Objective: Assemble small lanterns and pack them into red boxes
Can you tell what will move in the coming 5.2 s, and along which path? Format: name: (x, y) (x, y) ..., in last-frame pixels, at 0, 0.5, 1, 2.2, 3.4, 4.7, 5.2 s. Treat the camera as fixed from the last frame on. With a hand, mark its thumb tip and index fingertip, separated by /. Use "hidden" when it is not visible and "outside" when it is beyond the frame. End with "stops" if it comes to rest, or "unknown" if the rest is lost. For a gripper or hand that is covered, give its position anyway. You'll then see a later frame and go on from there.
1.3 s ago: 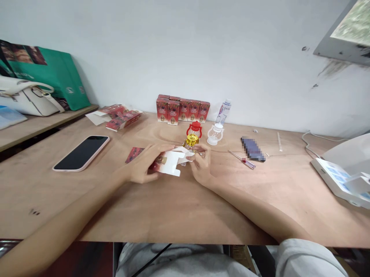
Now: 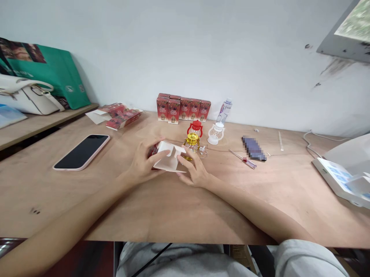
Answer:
red printed cardboard box: (166, 155) (164, 157) (163, 160) (166, 157) (166, 154) (169, 148) (168, 148)
left hand: (166, 167)/(167, 153) (166, 164)/(171, 157) (167, 174)/(174, 156) (160, 175)/(179, 161) (167, 172)/(179, 159) (168, 164)/(164, 162) (166, 161)/(164, 164)
right hand: (177, 172)/(174, 158) (177, 175)/(174, 160) (175, 177)/(182, 164) (181, 172)/(174, 166) (184, 170)/(178, 167) (183, 158)/(181, 159) (186, 160)/(175, 161)

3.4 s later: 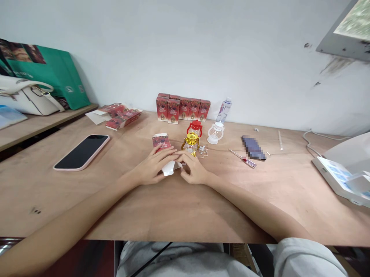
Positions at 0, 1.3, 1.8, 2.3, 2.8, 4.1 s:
red printed cardboard box: (165, 154) (169, 147) (168, 148) (170, 146) (173, 150) (174, 149)
left hand: (167, 172)/(178, 159) (168, 163)/(164, 162) (166, 161)/(164, 163) (161, 157)/(165, 158) (165, 161)/(168, 160) (167, 166)/(175, 158)
right hand: (183, 170)/(178, 166) (182, 158)/(180, 159) (185, 159)/(175, 160) (182, 163)/(172, 160) (174, 168)/(174, 158) (182, 161)/(179, 158)

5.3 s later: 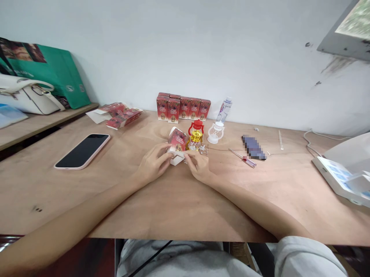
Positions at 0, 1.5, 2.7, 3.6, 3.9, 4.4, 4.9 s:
red printed cardboard box: (177, 145) (166, 149) (167, 151) (166, 150) (166, 146) stops
gold mini lantern: (196, 141) (196, 141) (196, 141) (196, 141) (194, 144) (200, 136) (176, 116)
left hand: (169, 159)/(173, 156) (170, 163)/(174, 157) (170, 168)/(171, 162) (175, 166)/(163, 149) (166, 156)/(162, 139) (172, 162)/(154, 127) (172, 160)/(153, 128)
right hand: (187, 157)/(184, 154) (178, 163)/(177, 156) (174, 164)/(183, 148) (169, 178)/(176, 146) (192, 147)/(207, 132) (194, 140)/(198, 133) (171, 118)/(170, 115)

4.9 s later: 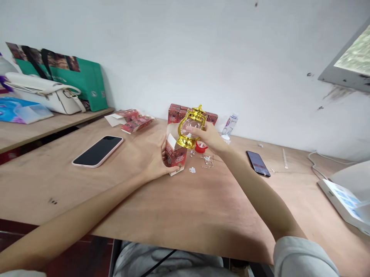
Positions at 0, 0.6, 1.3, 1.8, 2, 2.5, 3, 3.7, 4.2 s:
gold mini lantern: (191, 128) (180, 133) (182, 136) (180, 143) (180, 143) (182, 139) stops
right hand: (186, 129)/(184, 126) (175, 138)/(179, 125) (179, 145)/(181, 119) (177, 150)/(177, 136) (177, 147)/(174, 134) (187, 131)/(178, 134) (179, 146)/(173, 143) (176, 147)/(172, 135) (176, 146)/(170, 132)

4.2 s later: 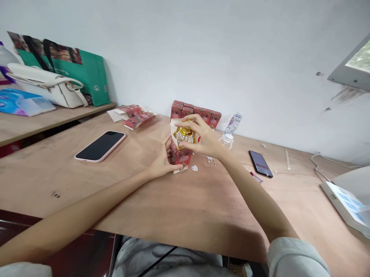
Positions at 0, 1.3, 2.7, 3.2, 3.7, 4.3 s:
gold mini lantern: (186, 137) (186, 127) (188, 134) (183, 140) (184, 143) (185, 147)
right hand: (181, 143)/(176, 128) (182, 134)/(179, 127) (185, 142)/(185, 115) (184, 149)/(181, 134) (184, 145)/(187, 149) (182, 140)/(180, 127)

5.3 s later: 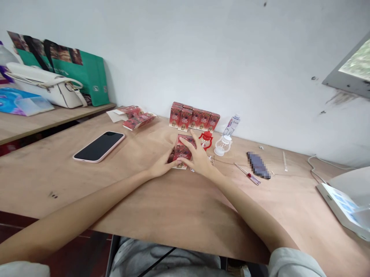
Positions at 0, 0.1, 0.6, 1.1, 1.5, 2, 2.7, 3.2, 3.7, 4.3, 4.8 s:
red printed cardboard box: (183, 151) (183, 149) (192, 127) (193, 124) stops
red mini lantern: (205, 141) (205, 141) (205, 141) (205, 141) (205, 141) (205, 141) (176, 147) (176, 158) (178, 161) (177, 159) (169, 147)
left hand: (182, 160)/(182, 145) (179, 160)/(180, 148) (176, 165)/(178, 156) (176, 165)/(178, 157) (176, 165)/(178, 157) (176, 166)/(178, 156) (182, 160)/(185, 153) (183, 168)/(180, 159) (180, 166)/(177, 159) (180, 166)/(179, 157) (172, 152)/(173, 150)
right hand: (179, 158)/(179, 139) (179, 154)/(181, 136) (190, 125)/(186, 117) (196, 129)/(199, 113) (199, 119)/(196, 111) (198, 140)/(197, 123) (178, 154)/(184, 152) (197, 160)/(190, 157) (194, 158)/(190, 158) (195, 159)/(192, 155) (196, 160)/(194, 160)

